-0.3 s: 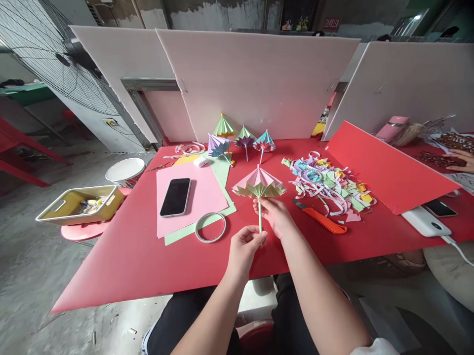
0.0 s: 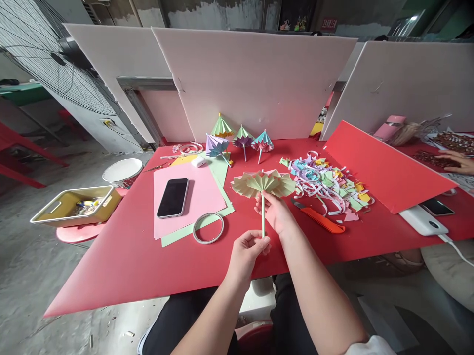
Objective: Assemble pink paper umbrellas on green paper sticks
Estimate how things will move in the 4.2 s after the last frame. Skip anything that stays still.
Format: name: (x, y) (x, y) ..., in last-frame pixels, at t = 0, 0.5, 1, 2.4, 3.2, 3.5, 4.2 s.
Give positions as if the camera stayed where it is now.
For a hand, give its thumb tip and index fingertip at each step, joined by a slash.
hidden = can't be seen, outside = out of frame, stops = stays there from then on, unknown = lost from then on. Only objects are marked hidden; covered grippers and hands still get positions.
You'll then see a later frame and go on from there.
pink paper umbrella with green stick: (263, 186) (259, 187) (251, 191) (261, 188) (263, 187) (260, 189) (252, 190)
left hand: (269, 236)/(266, 236) (266, 235)/(265, 234) (261, 230)/(265, 232) (269, 237)/(267, 241) (273, 240)/(270, 246) (269, 238)/(271, 240) (262, 233)/(269, 230)
right hand: (263, 191)/(260, 195) (261, 192)/(259, 195) (258, 195)/(246, 204) (264, 193)/(261, 195) (266, 192)/(263, 195) (264, 194)/(259, 197) (257, 198)/(251, 202)

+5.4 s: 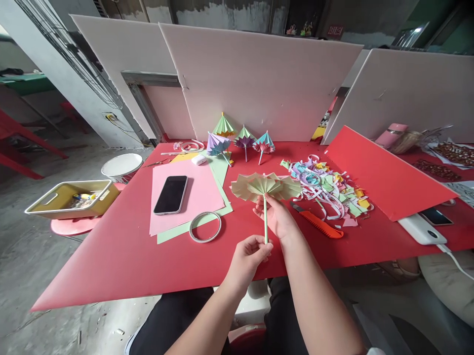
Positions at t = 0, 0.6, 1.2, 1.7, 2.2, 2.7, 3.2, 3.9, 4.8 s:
pink paper umbrella with green stick: (265, 190) (252, 194) hidden (232, 171) (227, 180) (233, 205) (223, 215) (221, 218) (207, 209)
left hand: (273, 243)/(272, 247) (263, 237)/(264, 240) (242, 212)/(245, 214) (247, 222)/(250, 221) (249, 223)/(253, 227) (194, 186)/(208, 191) unknown
right hand: (266, 194)/(263, 197) (264, 197)/(250, 208) unknown

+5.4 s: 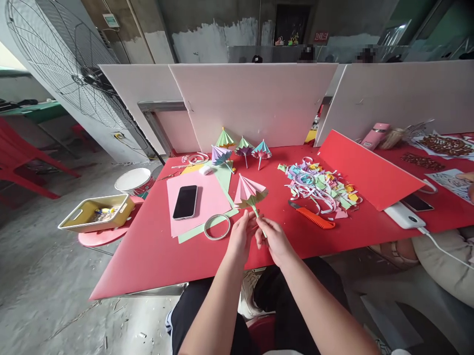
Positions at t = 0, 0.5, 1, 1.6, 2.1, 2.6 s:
pink paper umbrella with green stick: (250, 193) (260, 191) (240, 104) (206, 147) (206, 159) (187, 167)
left hand: (251, 212)/(260, 215) (258, 205)/(259, 209) (263, 205)/(266, 205) (217, 225)/(247, 234) unknown
right hand: (257, 217)/(252, 226) (256, 220)/(255, 222) (275, 183)/(274, 190) (244, 173)/(247, 178) (245, 174)/(249, 175) (247, 192)/(246, 191)

